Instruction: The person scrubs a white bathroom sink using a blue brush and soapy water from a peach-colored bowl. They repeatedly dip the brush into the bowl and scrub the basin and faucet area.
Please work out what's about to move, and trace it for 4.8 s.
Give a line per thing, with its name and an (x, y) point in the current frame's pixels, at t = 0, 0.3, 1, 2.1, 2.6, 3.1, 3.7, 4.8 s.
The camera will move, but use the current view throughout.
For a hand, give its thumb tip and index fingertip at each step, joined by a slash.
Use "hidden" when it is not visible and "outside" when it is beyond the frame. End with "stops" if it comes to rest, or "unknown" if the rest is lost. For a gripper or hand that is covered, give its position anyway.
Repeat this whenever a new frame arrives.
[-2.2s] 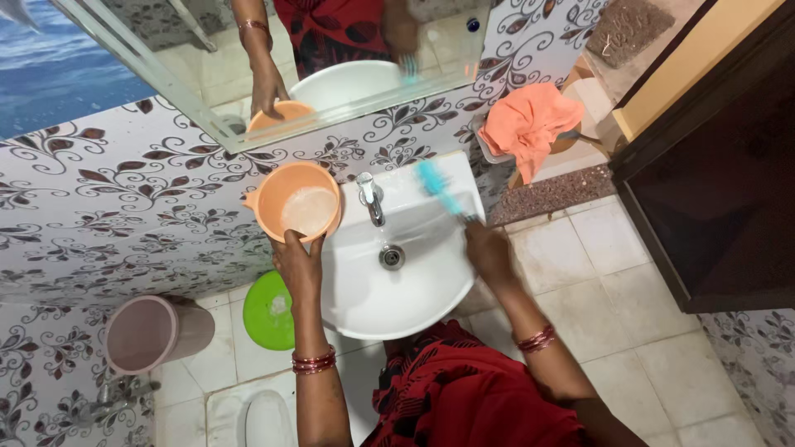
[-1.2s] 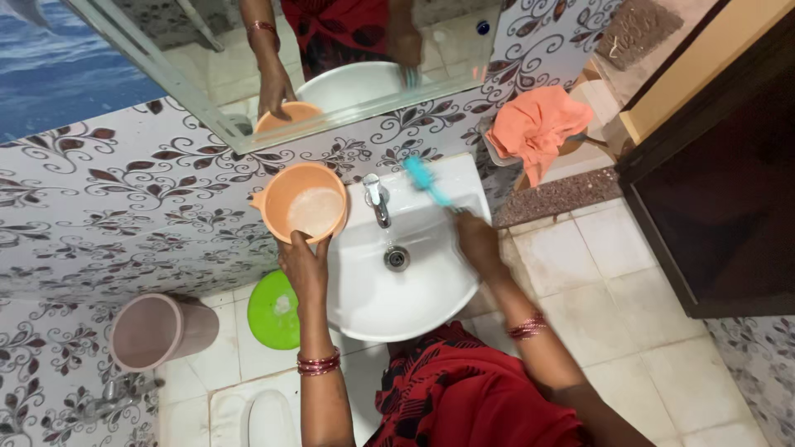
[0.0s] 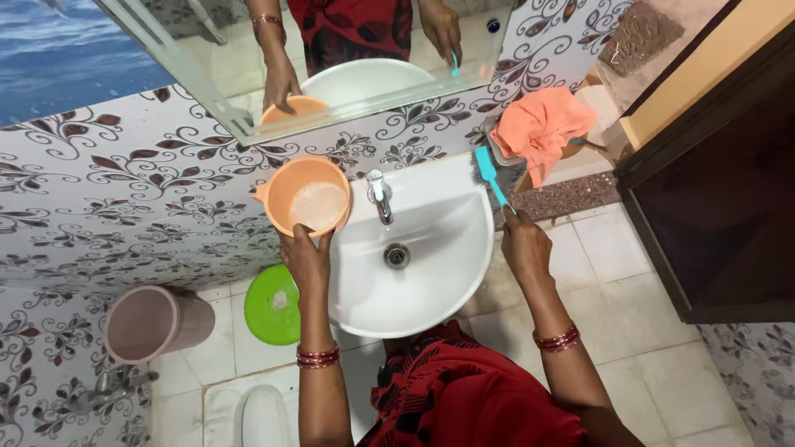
peach plastic mug with handle: (307, 196) (305, 195) (306, 196) (308, 197) (309, 198) (309, 197) (311, 193) (289, 203)
blue scrub brush: (494, 184) (431, 214) (481, 189) (466, 182) (476, 184) (476, 192) (456, 176) (365, 182)
left hand: (331, 231)/(309, 233) (330, 230)/(307, 233) (329, 230)/(307, 232) (331, 231)/(308, 231) (332, 231)/(309, 232) (331, 230)/(309, 232) (328, 224)/(312, 222) (311, 236)/(292, 236)
right hand: (507, 224)/(506, 218) (462, 254)/(458, 248) (495, 231)/(493, 219) (479, 215)/(482, 219) (491, 224)/(487, 218) (489, 233)/(487, 225) (489, 220)/(486, 203) (400, 208)/(392, 190)

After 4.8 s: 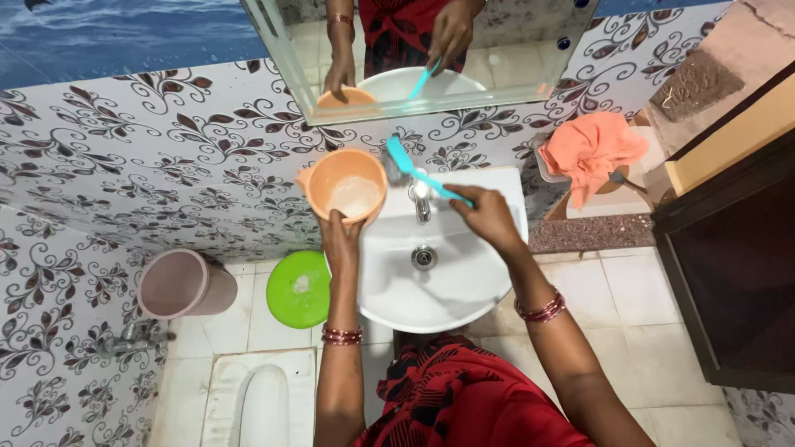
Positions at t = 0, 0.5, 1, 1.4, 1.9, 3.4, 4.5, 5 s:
peach plastic mug with handle: (347, 185) (302, 215) (303, 217) (305, 216) (296, 217) (299, 214) (295, 231) (294, 233)
blue scrub brush: (425, 178) (410, 207) (380, 199) (353, 201) (351, 207) (388, 220) (348, 193) (336, 211)
left hand: (360, 221)/(343, 217) (323, 244)/(305, 247) (322, 248)/(303, 249) (321, 248)/(305, 249) (318, 246)/(300, 249) (320, 247)/(298, 246) (316, 261)/(299, 264) (317, 262)/(297, 265)
right hand: (454, 207)/(448, 190) (436, 244)/(429, 225) (408, 237)/(397, 222) (387, 228)/(375, 216) (383, 237)/(371, 224) (415, 259)/(405, 245) (379, 223)/(368, 211) (374, 230)/(360, 220)

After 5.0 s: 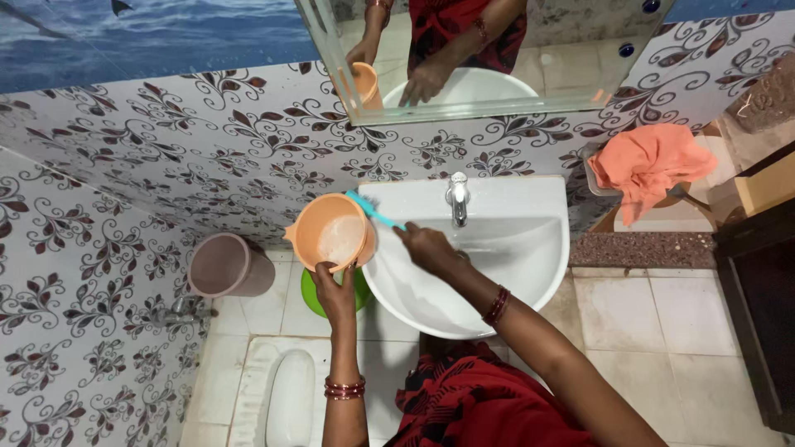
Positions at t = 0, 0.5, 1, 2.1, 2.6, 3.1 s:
peach plastic mug with handle: (332, 232) (330, 229) (338, 222) (356, 195) stops
blue scrub brush: (374, 212) (414, 214) (413, 220) (403, 281) (398, 264) (444, 287)
left hand: (352, 262)/(332, 264) (350, 261)/(330, 263) (356, 252)/(337, 254) (370, 227)/(349, 225) stops
right hand: (411, 234)/(397, 223) (433, 258)/(423, 243) (444, 259)/(437, 238) (430, 301)/(424, 288) (425, 292)/(420, 279) (463, 311)/(456, 299)

